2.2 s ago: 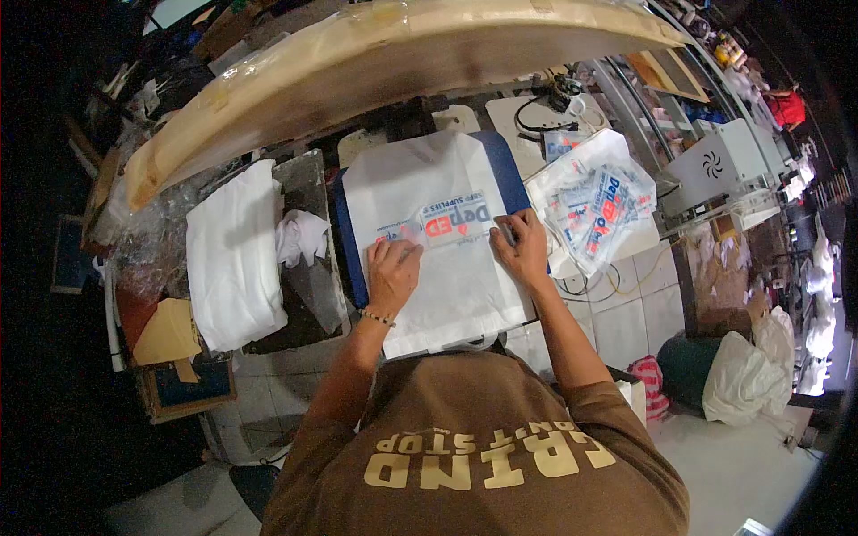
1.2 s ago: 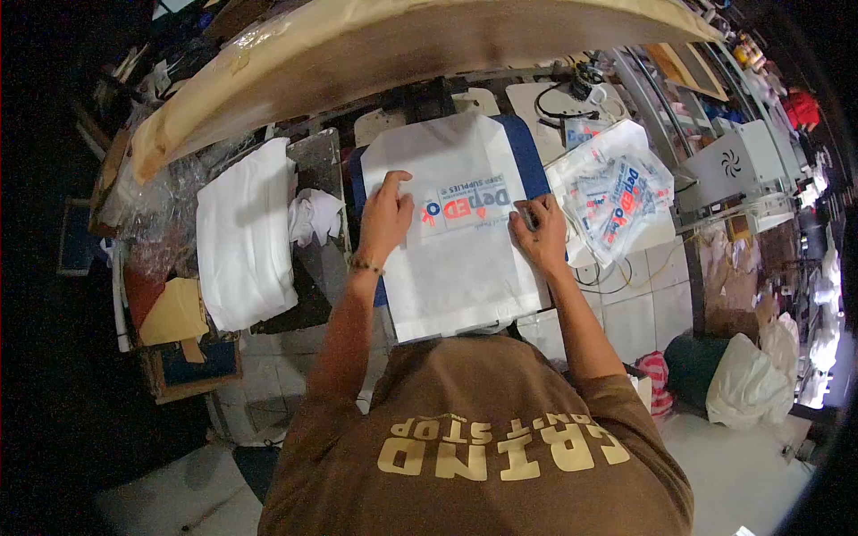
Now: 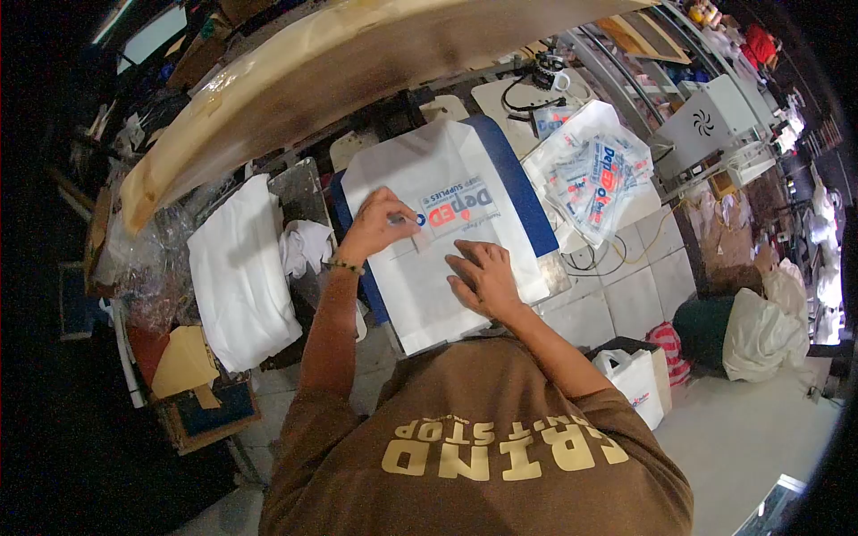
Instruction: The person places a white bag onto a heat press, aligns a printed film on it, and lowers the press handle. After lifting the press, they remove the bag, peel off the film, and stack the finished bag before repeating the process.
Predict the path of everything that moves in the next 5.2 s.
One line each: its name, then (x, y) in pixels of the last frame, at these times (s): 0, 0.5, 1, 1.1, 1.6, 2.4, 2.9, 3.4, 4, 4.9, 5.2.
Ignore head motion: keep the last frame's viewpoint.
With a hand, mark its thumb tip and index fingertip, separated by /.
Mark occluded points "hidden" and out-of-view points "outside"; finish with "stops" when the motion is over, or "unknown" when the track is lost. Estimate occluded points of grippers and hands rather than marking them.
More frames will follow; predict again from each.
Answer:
printed transfer film: (445, 209) (446, 204) (447, 199) (447, 197) (446, 171) (382, 156) (299, 269) (300, 306) (327, 300) stops
heat press upper platen with handle: (355, 70) (355, 70) (355, 70) (355, 70) (355, 70) (355, 70) (355, 70) (355, 70) (355, 70) (437, 180) (463, 218)
left hand: (412, 225)/(411, 212) (419, 184)/(410, 184) (421, 165)/(415, 162) (419, 161)/(413, 157) (415, 140)/(411, 140) (343, 140)/(338, 142) (244, 272)/(245, 273) (265, 306)/(267, 310) (338, 357)/(335, 355) unknown
right hand: (456, 276)/(452, 256) (456, 275)/(453, 254) (457, 275)/(454, 252) (456, 274)/(453, 246) (446, 255)/(456, 223) (457, 252)/(459, 221) (471, 199)/(471, 174) (476, 199)/(470, 178) (481, 198)/(472, 172) unknown

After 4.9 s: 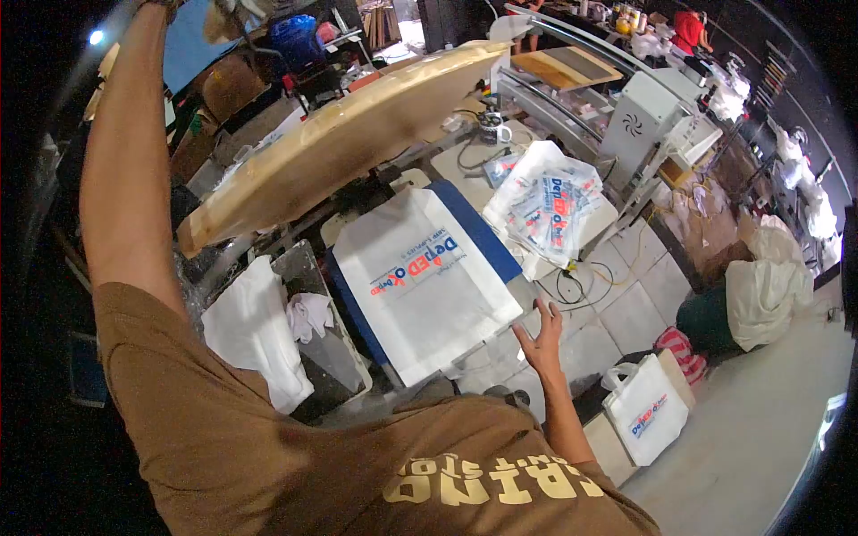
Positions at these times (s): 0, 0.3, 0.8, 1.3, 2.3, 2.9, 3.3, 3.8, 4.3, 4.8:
white tote bag: (421, 283) (421, 283) (421, 283) (421, 283) (421, 283) (421, 283) (421, 283) (416, 291) (505, 293) (678, 372)
heat press upper platen with handle: (394, 219) (413, 245) (434, 290) (433, 279) (424, 271) (383, 188) (358, 137) stops

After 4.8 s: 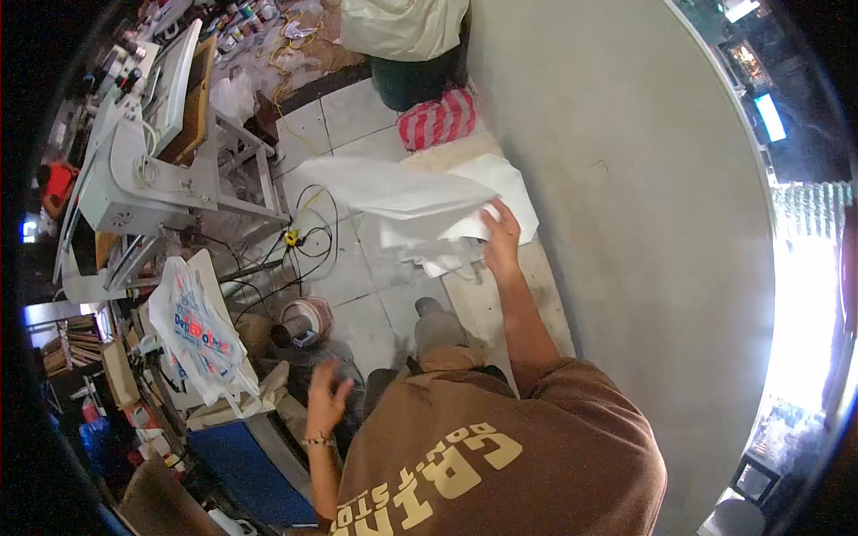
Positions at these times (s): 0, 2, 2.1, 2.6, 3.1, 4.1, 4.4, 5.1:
white tote bag: (409, 198) (473, 212) stops
left hand: (346, 379)/(334, 360) (352, 424)/(343, 421) (353, 426)/(347, 425) (350, 457)/(342, 451) (269, 449)/(241, 451) (258, 470)/(237, 475) (268, 469)/(247, 474) (268, 472)/(248, 476)
right hand: (478, 212)/(485, 195) (456, 260)/(453, 265) (455, 264)/(457, 264) (429, 289)/(429, 291) (388, 363)/(390, 353) (327, 456)/(320, 445) (313, 494)/(295, 484) (330, 464)/(293, 478)

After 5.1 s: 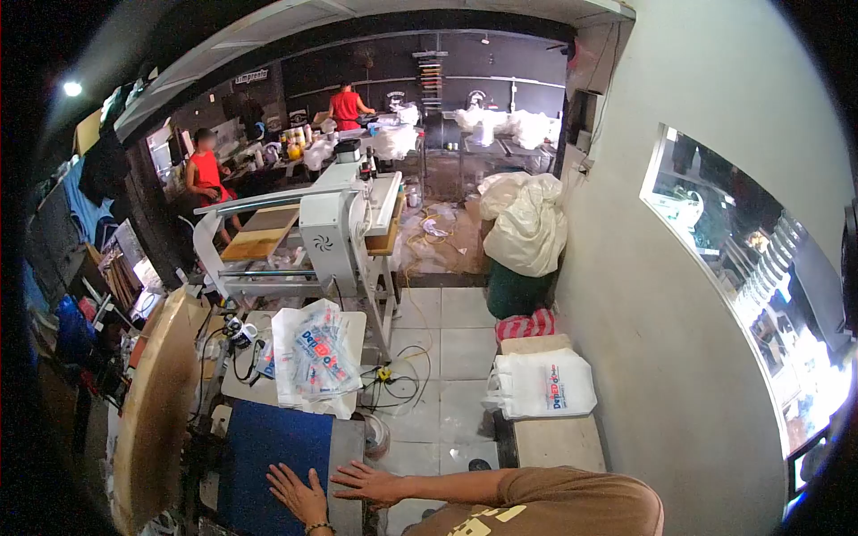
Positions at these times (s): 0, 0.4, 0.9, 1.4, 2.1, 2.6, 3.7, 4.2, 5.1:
white tote bag: outside outside outside outside outside outside outside (301, 484) (286, 479)
left hand: (309, 470)/(279, 463) (310, 470)/(279, 464) (312, 475)/(284, 468) (339, 494)/(319, 489) outside outside outside (280, 520)/(274, 521) (272, 487)/(244, 488)
right hand: (372, 505)/(332, 489) (375, 501)/(332, 489) (376, 503)/(331, 489) (312, 476)/(292, 464) (325, 483)/(300, 472) (321, 483)/(310, 476) outside (366, 454)/(361, 460) (330, 443)/(333, 435)

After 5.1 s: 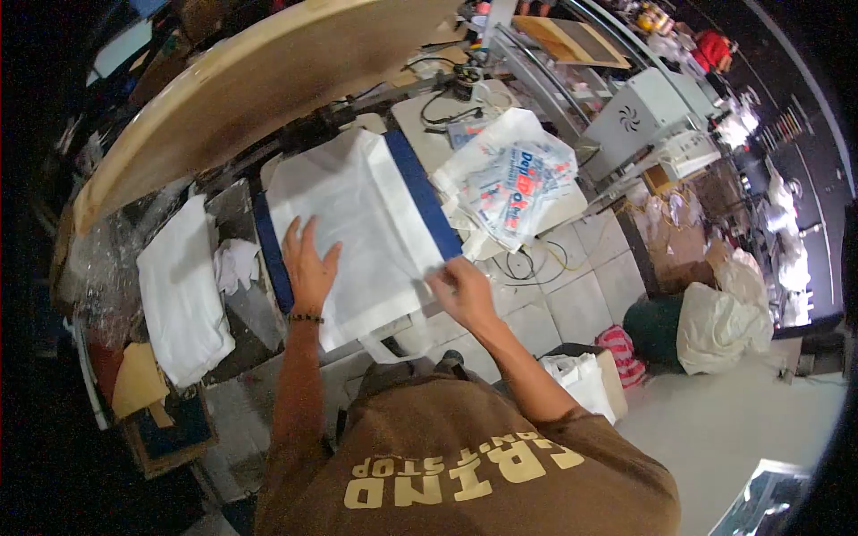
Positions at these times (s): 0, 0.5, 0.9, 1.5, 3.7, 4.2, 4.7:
heat press upper platen with handle: (261, 94) (261, 94) (261, 94) (261, 94) hidden (334, 258) (323, 423)
printed transfer film: (517, 192) (517, 190) (519, 192) (348, 234) (347, 221) hidden hidden
left hand: (331, 242)/(304, 216) (383, 248)/(365, 215) (384, 249)/(362, 216) (329, 227)/(328, 214) unknown
right hand: (433, 279)/(444, 275) (517, 201)/(549, 196) (532, 188)/(538, 185) (403, 215)/(421, 196) unknown

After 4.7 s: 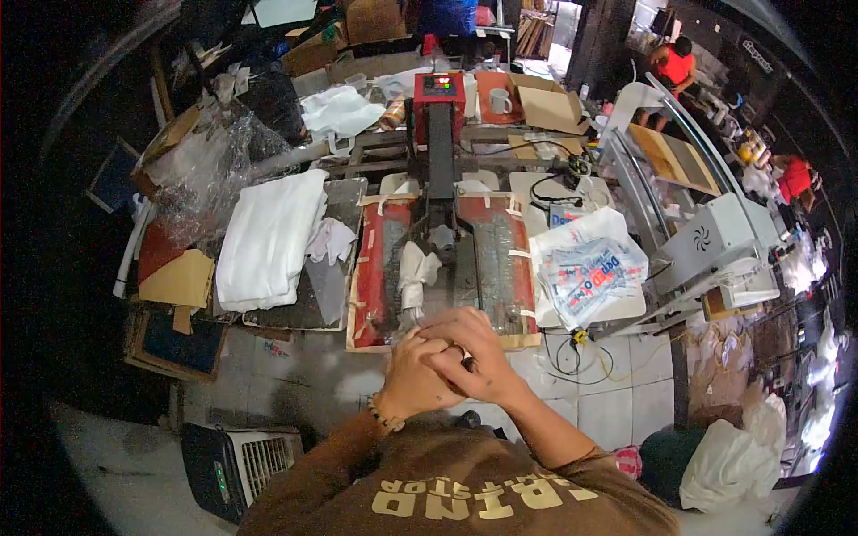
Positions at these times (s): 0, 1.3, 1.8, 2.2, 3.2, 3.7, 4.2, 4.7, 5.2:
printed transfer film: (327, 288) (327, 288) (327, 288) (327, 288) (327, 288) (333, 288) (350, 368) hidden hidden
heat press upper platen with handle: (442, 272) (403, 254) (379, 227) (380, 234) (384, 260) (365, 267) (364, 263) (394, 255) (411, 243)
left hand: (469, 374)/(466, 351) (465, 369)/(456, 348) (410, 272)/(398, 269) (449, 241)/(422, 215) (427, 227)/(411, 213) (348, 317)/(342, 303) (339, 359)/(337, 352) (437, 239)/(425, 237) (440, 232)/(420, 229)
right hand: (430, 358)/(429, 328) (431, 334)/(435, 324) (407, 336)/(424, 326) (398, 386)/(426, 332) (424, 346)/(435, 339) (419, 337)/(431, 336) (412, 336)/(433, 338) (408, 383)/(432, 350) (408, 387)/(432, 354)

